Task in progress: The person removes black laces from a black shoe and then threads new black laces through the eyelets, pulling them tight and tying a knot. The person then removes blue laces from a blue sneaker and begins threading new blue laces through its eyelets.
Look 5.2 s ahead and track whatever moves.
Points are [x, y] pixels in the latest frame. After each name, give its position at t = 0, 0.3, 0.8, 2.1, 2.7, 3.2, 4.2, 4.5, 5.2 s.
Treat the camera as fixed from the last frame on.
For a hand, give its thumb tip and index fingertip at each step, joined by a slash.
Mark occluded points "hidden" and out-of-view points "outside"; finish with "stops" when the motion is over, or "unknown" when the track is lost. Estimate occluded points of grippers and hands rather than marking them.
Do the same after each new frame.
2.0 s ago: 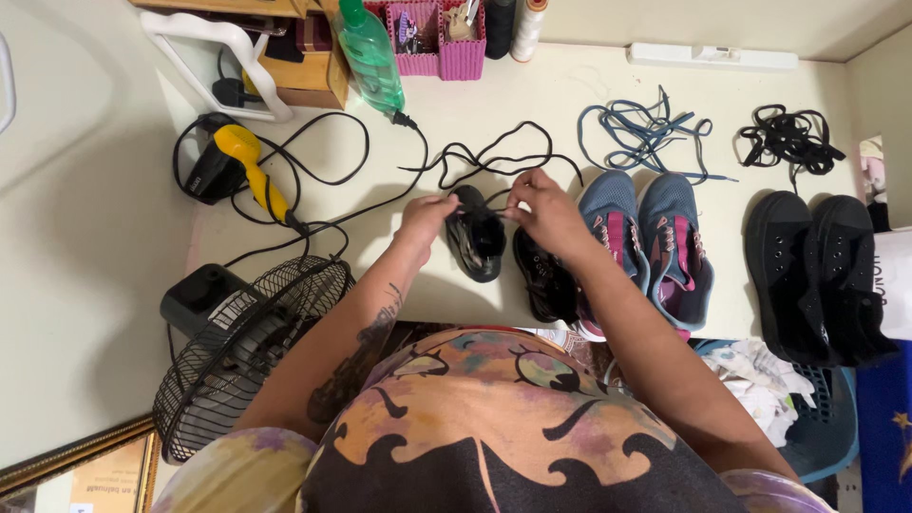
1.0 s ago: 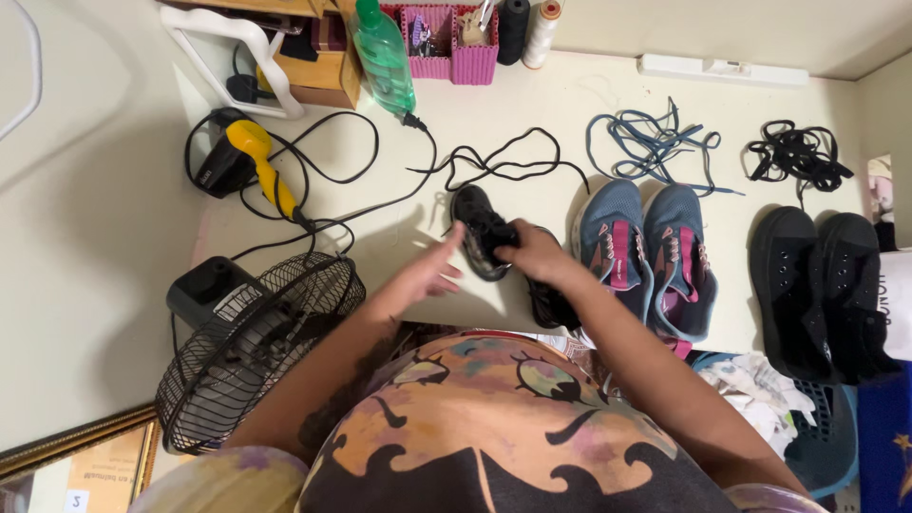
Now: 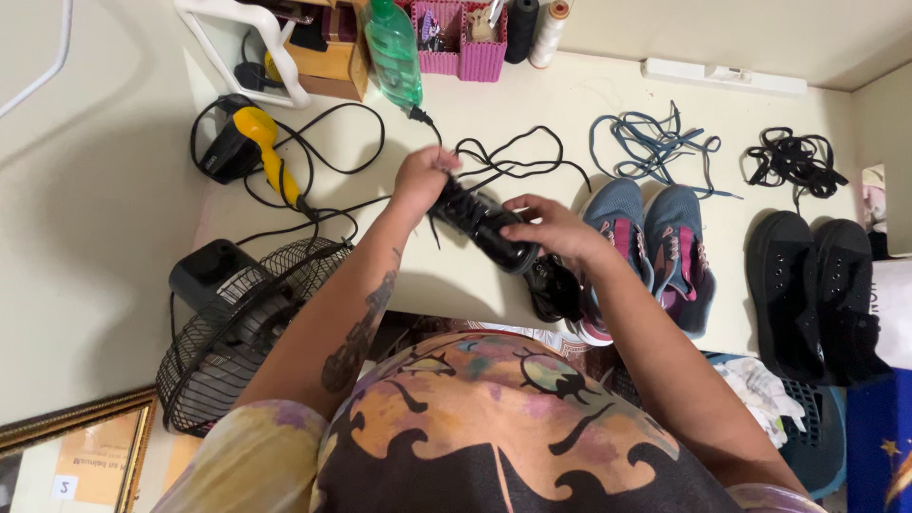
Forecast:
small glossy black boot: [482, 225] [501, 203] [499, 204] [476, 227] [429, 222] [416, 222] stops
small glossy black boot: [551, 286] [551, 286] [551, 286] [551, 286] [551, 286] [551, 286] [551, 286] [551, 286] [532, 277]
black shoelace: [510, 157] [510, 157] [510, 157] [510, 157] [498, 151] [495, 188] [527, 195] [519, 204] [492, 209]
left hand: [443, 175]/[459, 163] [492, 191]/[468, 172] [478, 191]/[487, 181] [470, 204]/[460, 200] [425, 197]/[398, 167] [522, 220]/[509, 188] [524, 199]/[513, 216] [481, 215]/[478, 215] [502, 246]/[500, 244]
right hand: [507, 235]/[505, 210] [527, 217]/[528, 203] [532, 221]/[525, 202] [505, 228]/[504, 214] [523, 216]/[515, 188] [518, 202]/[516, 191] [530, 207]/[530, 200] [562, 219]/[554, 212] [530, 265]/[541, 261]

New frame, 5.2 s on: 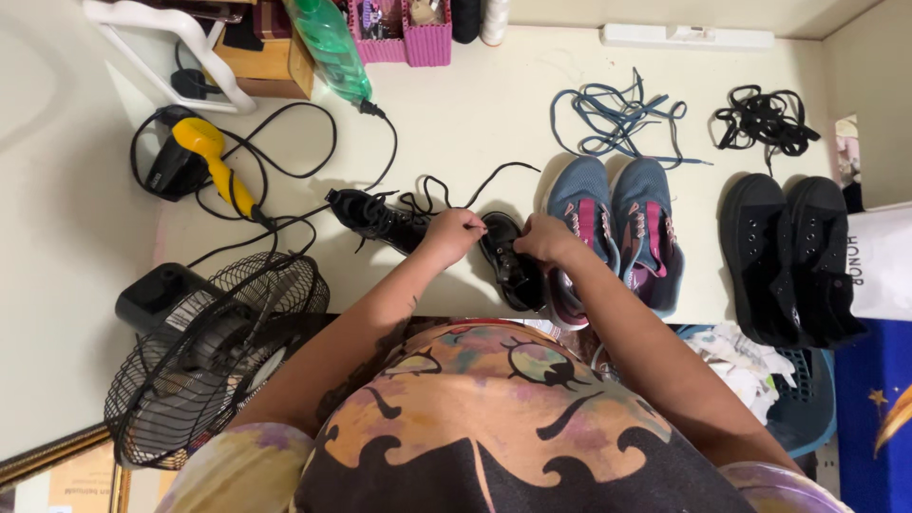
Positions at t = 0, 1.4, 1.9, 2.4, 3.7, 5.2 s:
small glossy black boot: [512, 262] [495, 270] [487, 269] [482, 265] [493, 247] [490, 259]
black shoelace: [459, 197] [470, 200] [508, 236] [511, 226] [541, 168] [532, 203]
left hand: [484, 232]/[482, 230] [498, 248]/[495, 248] [491, 249]/[487, 248] [496, 226]/[485, 225] [444, 163]/[443, 172] [491, 244]/[473, 243]
right hand: [513, 248]/[525, 243] [511, 246]/[505, 249] [619, 184]/[618, 184] [578, 202]/[573, 184] [619, 161]/[624, 155] [502, 234]/[505, 228]

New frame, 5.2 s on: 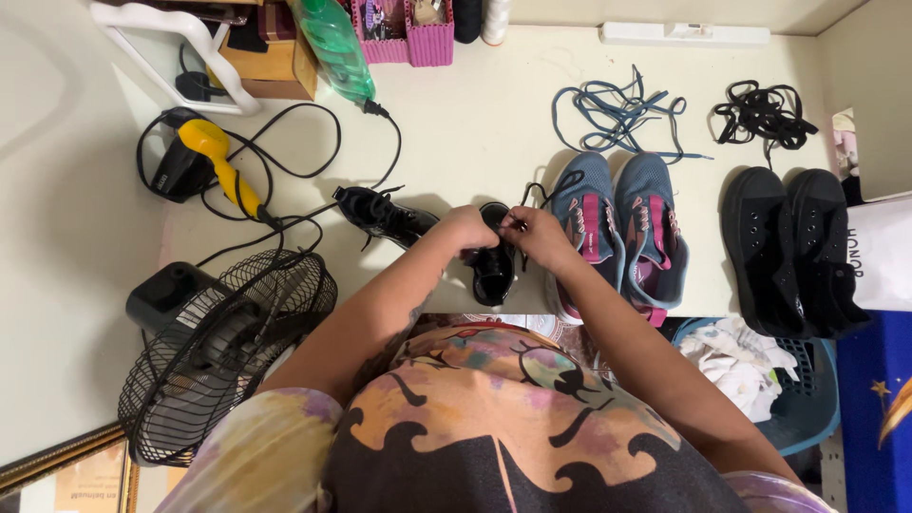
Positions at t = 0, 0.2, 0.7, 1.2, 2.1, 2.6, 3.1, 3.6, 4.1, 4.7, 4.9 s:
small glossy black boot: [492, 258] [493, 257] [491, 260] [490, 257] [595, 292] [595, 292] [595, 292] [595, 292] [548, 261] [513, 187] [513, 187]
black shoelace: [533, 201] [534, 200] [533, 197] [532, 196] [582, 119] [620, 86] [635, 59] [633, 16] [585, 2] [584, 11] [562, 28]
left hand: [492, 243]/[474, 242] [479, 238]/[476, 235] [470, 235]/[476, 237] [464, 201]/[460, 199] outside outside outside outside outside outside outside
right hand: [503, 233]/[506, 226] [497, 238]/[499, 229] [489, 242]/[492, 233] [490, 243]/[491, 222] [618, 8]/[620, 9] outside outside outside [529, 128]/[525, 125] [577, 13]/outside [552, 44]/[583, 9]

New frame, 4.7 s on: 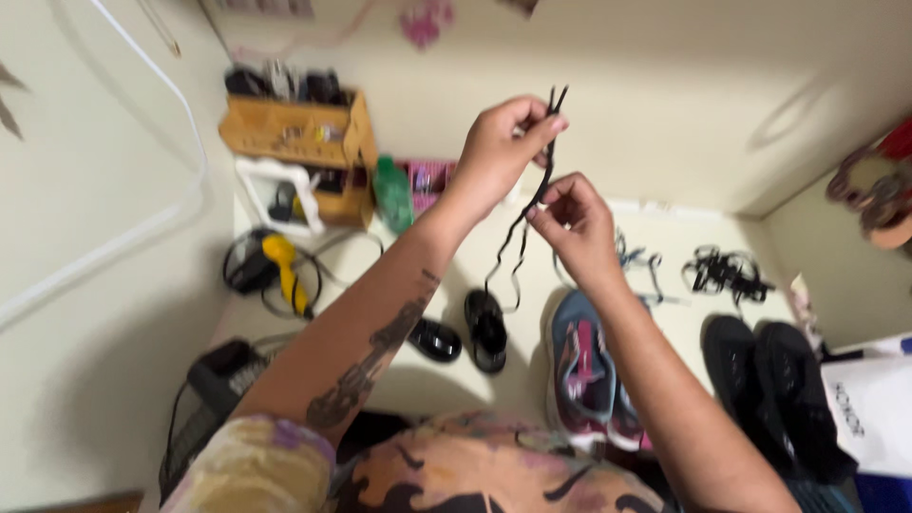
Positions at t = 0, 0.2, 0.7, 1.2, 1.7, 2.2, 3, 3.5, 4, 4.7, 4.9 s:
black shoelace: [524, 217] [511, 225] [516, 287] [523, 321] [525, 347] [531, 345] [485, 335] [485, 331] [490, 341] [470, 317] [444, 303]
left hand: [563, 121]/[555, 132] [554, 141]/[549, 154] [396, 190]/[383, 196] [497, 326]/[482, 311] [479, 352]/[468, 327] [469, 338]/[473, 338] [478, 349]/[475, 339] [480, 337]/[477, 339] [477, 345]/[484, 342] [471, 292]/[471, 291] [422, 252]/[421, 258]
right hand: [524, 216]/[541, 205] [507, 232]/[526, 214] [675, 254]/[681, 250] [572, 307]/[569, 299] [569, 320]/[563, 305] [564, 316]/[555, 295] [489, 341]/[494, 338] [493, 341]/[496, 339] [492, 350]/[501, 338] [484, 353]/[499, 341] [494, 344]/[506, 330]

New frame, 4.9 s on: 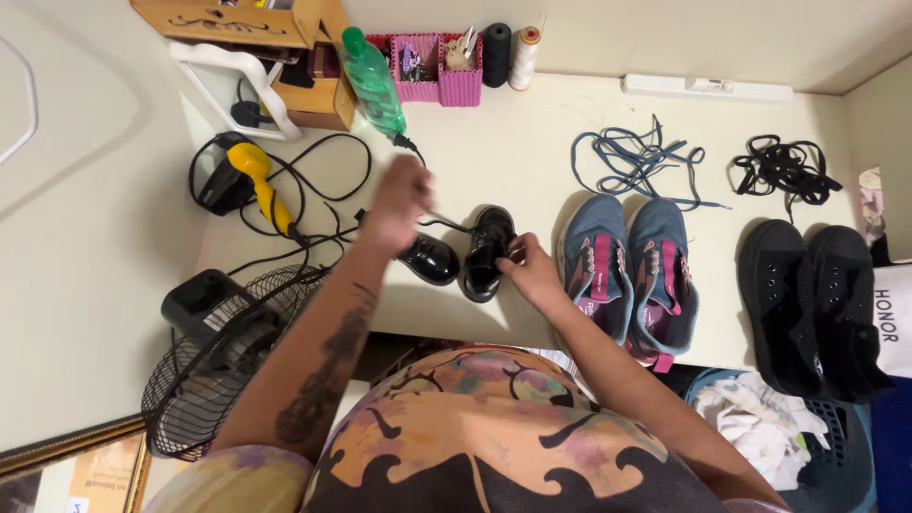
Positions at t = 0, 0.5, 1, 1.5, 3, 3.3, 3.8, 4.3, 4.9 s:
small glossy black boot: [486, 254] [490, 250] [490, 249] [492, 251] [516, 264] stops
black shoelace: [446, 222] [419, 215] [422, 215] [452, 202] [488, 249] [502, 217] [501, 201] [485, 184] [495, 191]
left hand: [418, 165]/[416, 172] [484, 230]/[477, 228] [485, 237]/[472, 241] [435, 175]/[439, 189] [481, 248]/[486, 238] [480, 222]/[477, 218] [494, 208]/[487, 205] [477, 212]/[472, 225] [500, 231]/[499, 228]
right hand: [501, 261]/[514, 245] [501, 252]/[508, 259] [504, 257]/[510, 265] [516, 255]/[521, 260] [524, 233]/[528, 214] [527, 222]/[530, 217] [516, 205]/[515, 193] [545, 217]/[548, 203] [528, 252]/[526, 243]

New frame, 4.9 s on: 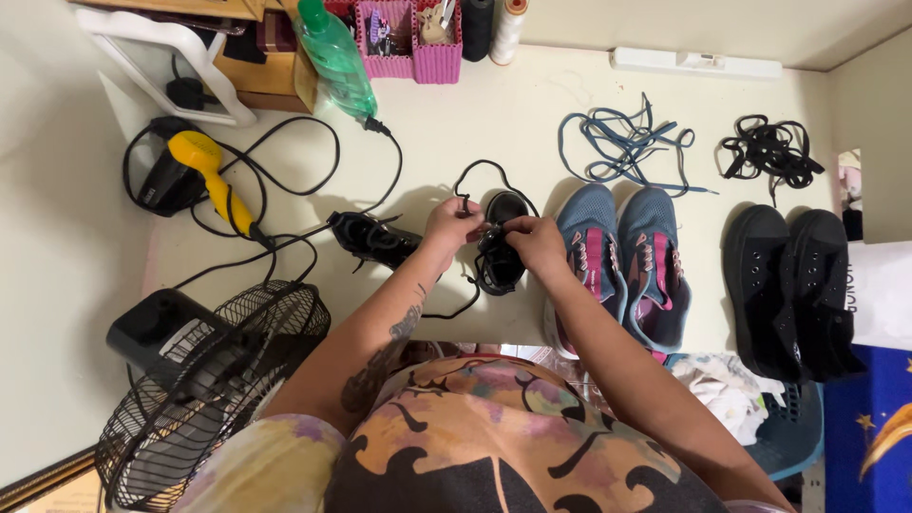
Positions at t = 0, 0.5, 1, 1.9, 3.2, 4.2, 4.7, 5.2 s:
small glossy black boot: [502, 247] [506, 247] [528, 254] [508, 252] [489, 237] [482, 237] [481, 230] [496, 238]
black shoelace: [473, 171] [477, 175] [487, 187] [480, 188] [549, 191] [508, 221] [519, 225] [542, 226]
left hand: [479, 214]/[479, 210] [493, 224]/[491, 219] [517, 240]/[510, 233] [503, 241]/[499, 235] [473, 228]/[469, 212] [470, 232]/[467, 204] [477, 232]/[459, 230] [468, 233]/[456, 243]
right hand: [510, 235]/[508, 226] [507, 241]/[514, 230] [541, 256]/[539, 242] [512, 249]/[517, 240] [646, 141]/[644, 144] [505, 232]/[510, 220] [546, 236]/[545, 229] [563, 232]/[560, 226]

